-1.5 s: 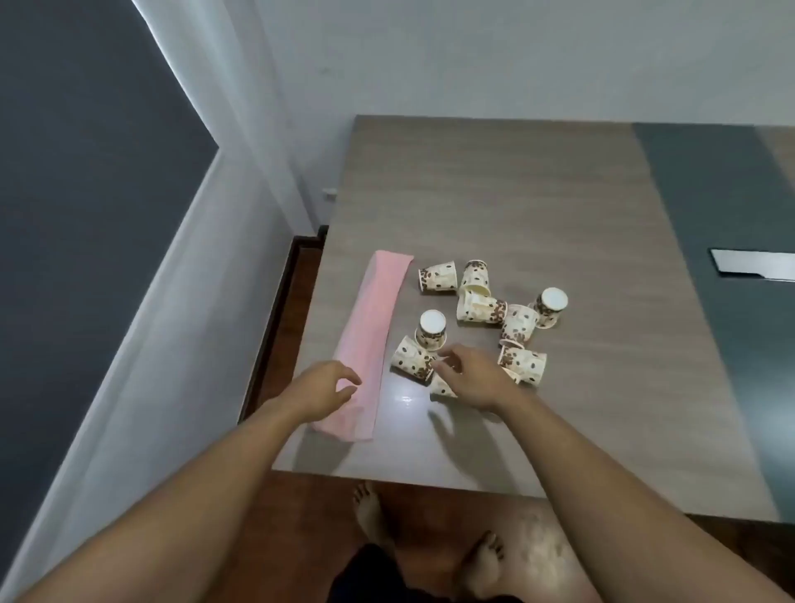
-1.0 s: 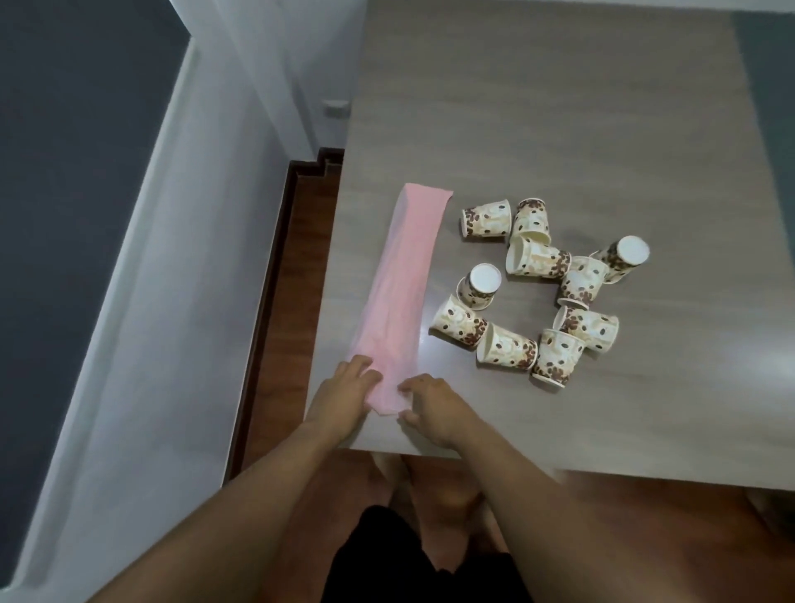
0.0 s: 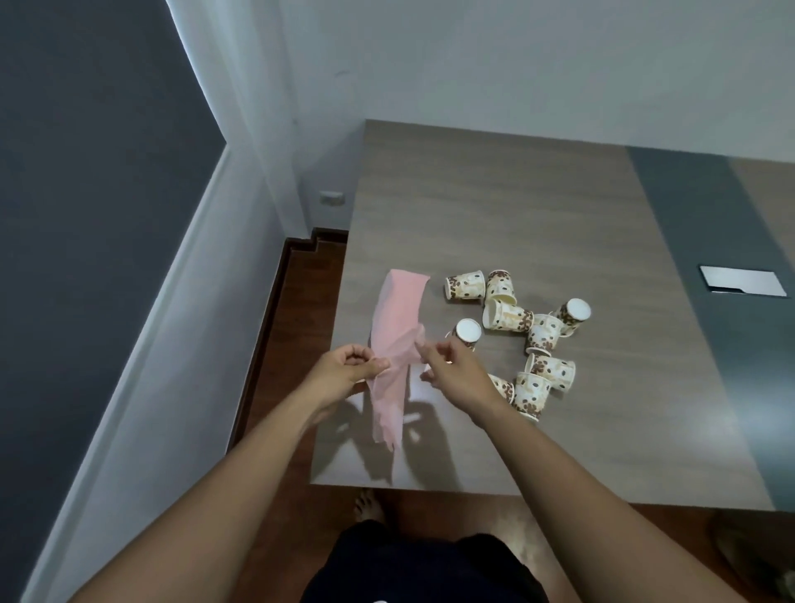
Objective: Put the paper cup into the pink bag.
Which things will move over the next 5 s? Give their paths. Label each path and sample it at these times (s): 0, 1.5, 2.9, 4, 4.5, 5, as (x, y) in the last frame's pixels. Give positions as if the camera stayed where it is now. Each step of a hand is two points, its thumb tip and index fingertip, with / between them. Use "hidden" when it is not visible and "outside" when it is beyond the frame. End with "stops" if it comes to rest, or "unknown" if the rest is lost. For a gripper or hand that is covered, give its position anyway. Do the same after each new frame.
pink plastic bag: (395, 352) (419, 404) (438, 384) (404, 406) (408, 406) (427, 345)
patterned paper cup: (466, 333) (466, 333) (423, 334) (385, 390) (386, 399) (410, 379)
patterned paper cup: hidden hidden hidden (443, 366) (440, 323) (413, 353)
left hand: (386, 368)/(375, 364) (382, 347)/(360, 365) (400, 294)/(403, 304) (348, 321)/(354, 323) (356, 324)/(351, 355) (390, 281)/(397, 309)
right hand: (417, 340)/(424, 353) (474, 321)/(475, 329) (444, 310)/(433, 328) (437, 386)/(449, 355) (443, 314)/(443, 325) (418, 362)/(423, 354)

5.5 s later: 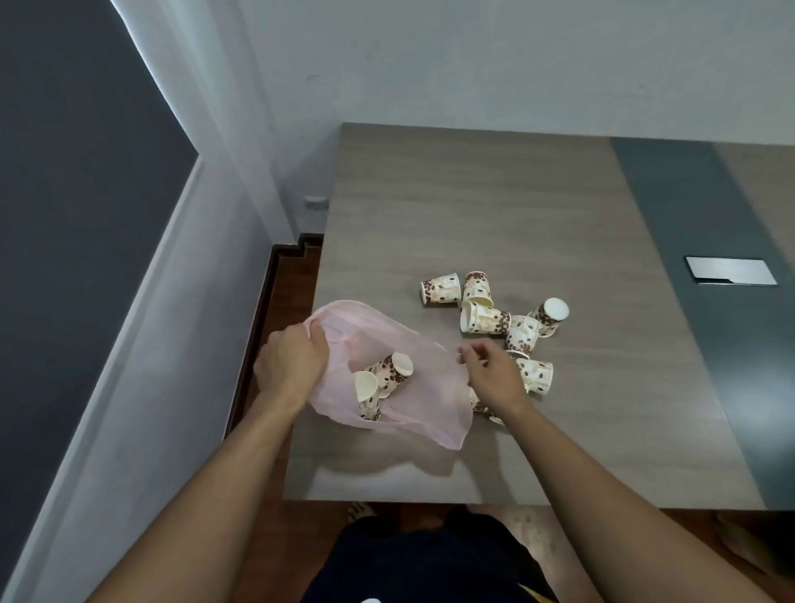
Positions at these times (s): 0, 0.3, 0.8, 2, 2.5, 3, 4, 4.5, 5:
pink plastic bag: (391, 377) (387, 416) (396, 426) (367, 403) (357, 385) (366, 362) (459, 378) (490, 356) (471, 368)
patterned paper cup: (393, 372) (383, 387) hidden hidden (368, 359) (360, 330) (440, 335) (473, 344) (461, 344)
patterned paper cup: (366, 393) (360, 415) (371, 415) hidden (355, 383) hidden hidden hidden hidden
patterned paper cup: (479, 404) (479, 404) (470, 375) (391, 370) (391, 382) (333, 362) (505, 348) (587, 351) hidden
patterned paper cup: (508, 394) (508, 394) (508, 394) (508, 394) (508, 394) (508, 394) (510, 395) (525, 354) (471, 371)
left hand: (311, 321)/(303, 336) (343, 368)/(377, 316) (372, 378)/(359, 364) (381, 325)/(375, 359) (336, 301)/(328, 348) (310, 299)/(319, 338) (406, 300)/(392, 350) (457, 293)/(450, 336) (429, 322)/(435, 353)
right hand: (466, 347)/(462, 352) (477, 396)/(477, 372) (468, 405)/(464, 374) (376, 390)/(390, 370) (427, 390)/(453, 395) (464, 332)/(456, 345) (499, 397)/(508, 410) (528, 366)/(520, 367) (456, 381)/(450, 361)

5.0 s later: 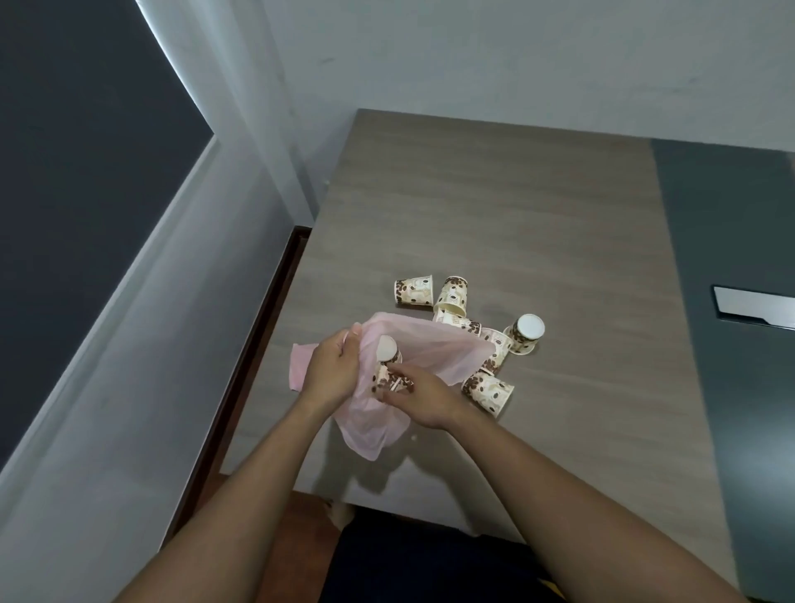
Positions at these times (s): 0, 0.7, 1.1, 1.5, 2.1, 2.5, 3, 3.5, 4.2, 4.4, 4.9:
pink plastic bag: (391, 379) (404, 401) (406, 392) (410, 392) (388, 382) (385, 375) (406, 350) (418, 355) (422, 355) (409, 355) (381, 367)
patterned paper cup: (388, 352) (390, 361) (387, 354) (388, 352) (385, 346) (372, 333) hidden hidden hidden hidden hidden
patterned paper cup: (488, 393) (488, 393) (495, 392) (494, 351) (399, 376) (390, 378) (405, 354) (409, 355) (412, 358) hidden hidden
patterned paper cup: (525, 333) (525, 333) (525, 333) (525, 333) (525, 333) (525, 333) (525, 333) (533, 331) (474, 311) (395, 347) (360, 352)
left hand: (355, 326)/(356, 358) (328, 367)/(363, 358) (370, 353)/(353, 339) (349, 356)/(369, 333) (361, 348)/(388, 324) (335, 328)/(359, 299) (364, 312)/(373, 291) (355, 327)/(378, 301) (362, 320)/(381, 296) (359, 315)/(379, 293) (323, 322)/(351, 290)
right hand: (380, 390)/(387, 367) (495, 407)/(510, 390) (494, 405)/(516, 400) (519, 353)/(503, 353) (383, 391)/(393, 361) (410, 370)/(428, 353) (511, 335)/(516, 339) (532, 349)/(546, 330) (509, 303)/(498, 320) (421, 340)/(420, 351) (380, 367)/(387, 368)

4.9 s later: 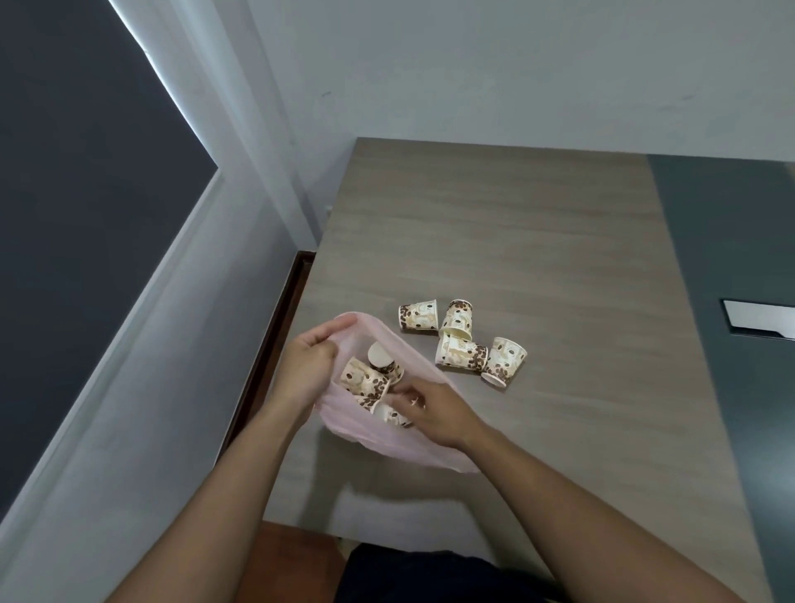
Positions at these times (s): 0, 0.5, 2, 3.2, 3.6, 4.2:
pink plastic bag: (388, 400) (419, 409) (415, 399) (406, 394) (408, 404) (414, 410)
patterned paper cup: (365, 383) (394, 377) hidden hidden hidden hidden
patterned paper cup: (503, 362) (503, 362) (399, 377) (377, 385) (373, 391) (377, 399)
patterned paper cup: (461, 354) (461, 354) (461, 354) (451, 354) (465, 382) (499, 384)
left hand: (327, 356)/(355, 323) (341, 366)/(366, 339) (377, 326)/(392, 327) (346, 350)/(359, 323) (350, 350)/(361, 326) (358, 354)/(369, 328)
right hand: (387, 400)/(394, 400) (459, 436)/(469, 420) (410, 376)/(419, 387) (447, 368)/(451, 343) (458, 397)/(476, 370) (478, 370)/(496, 370)

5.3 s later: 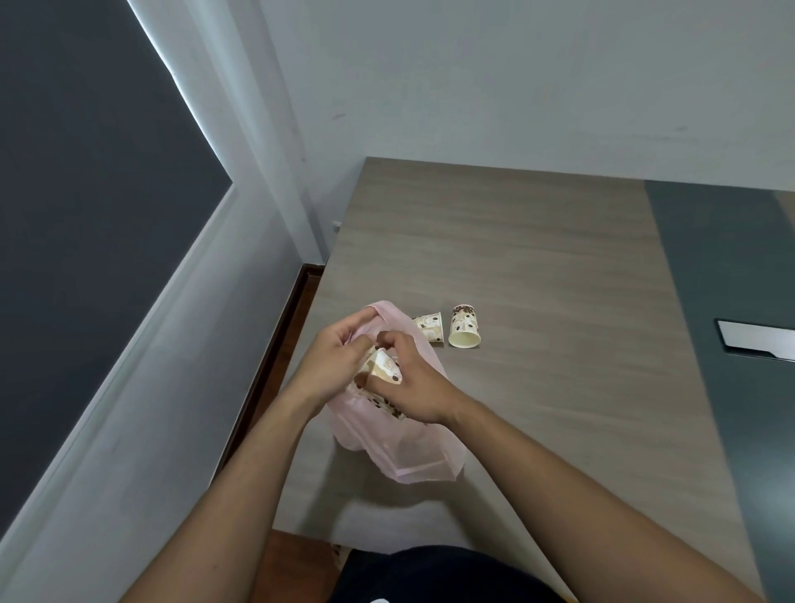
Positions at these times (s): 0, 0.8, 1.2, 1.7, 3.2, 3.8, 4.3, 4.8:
pink plastic bag: (397, 410) (392, 412) (390, 416) (384, 414) (346, 373) (406, 407) (430, 408) (430, 408)
patterned paper cup: (384, 368) (387, 367) (386, 371) (373, 375) (354, 380) (426, 395) hidden hidden
patterned paper cup: (465, 326) (465, 326) (465, 326) (465, 326) (465, 326) (465, 326) (463, 325) (439, 321)
left hand: (366, 338)/(376, 306) (361, 338)/(373, 307) (355, 344)/(371, 312) (350, 341)/(365, 311) (293, 319)/(310, 284) (346, 351)/(347, 314) (363, 358)/(364, 339) (352, 355)/(360, 337)
right hand: (361, 376)/(376, 343) (370, 377)/(393, 350) (376, 372)/(384, 338) (356, 384)/(380, 359) (390, 386)/(403, 402) (437, 415)/(446, 414) (466, 323)/(461, 330) (470, 305)/(461, 324)

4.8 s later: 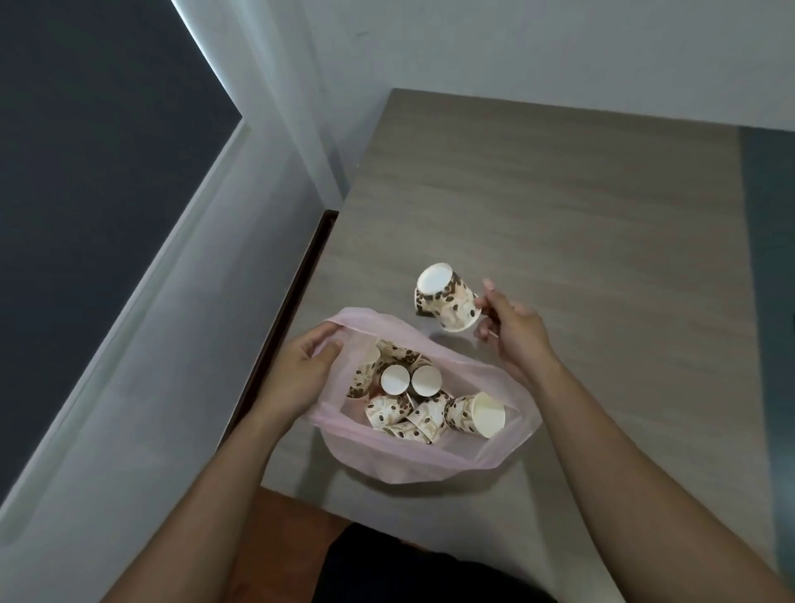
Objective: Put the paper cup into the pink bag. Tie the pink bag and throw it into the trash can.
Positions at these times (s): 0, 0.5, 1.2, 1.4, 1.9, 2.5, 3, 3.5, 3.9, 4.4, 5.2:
pink plastic bag: (420, 404) (406, 397) (385, 397) (380, 398) (370, 405) (348, 395) (354, 351) (381, 338) (396, 362) (396, 362) (380, 424)
patterned paper cup: (448, 297) (389, 390) (382, 409) (381, 407) (379, 405) hidden hidden hidden hidden hidden hidden
patterned paper cup: (421, 305) (421, 305) (428, 298) (430, 299) (357, 348) (319, 374) hidden hidden hidden hidden hidden
left hand: (337, 337)/(349, 316) (341, 319)/(349, 304) (315, 340)/(327, 324) (305, 344)/(317, 327) (300, 330)/(311, 307) (274, 320)/(305, 292) (248, 280)/(276, 254) (279, 223)/(302, 255) (310, 281)/(321, 285) (297, 261)/(303, 274) (431, 416)/(446, 310)
right hand: (484, 286)/(471, 306) (402, 390)/(402, 396) (431, 296)/(432, 296) (437, 303)/(438, 309) (400, 323)/(393, 342) (402, 360)/(420, 369) (464, 336)/(506, 371) (519, 366)/(543, 373) (553, 397)/(569, 405) (593, 389)/(577, 403) (470, 345)/(458, 363)

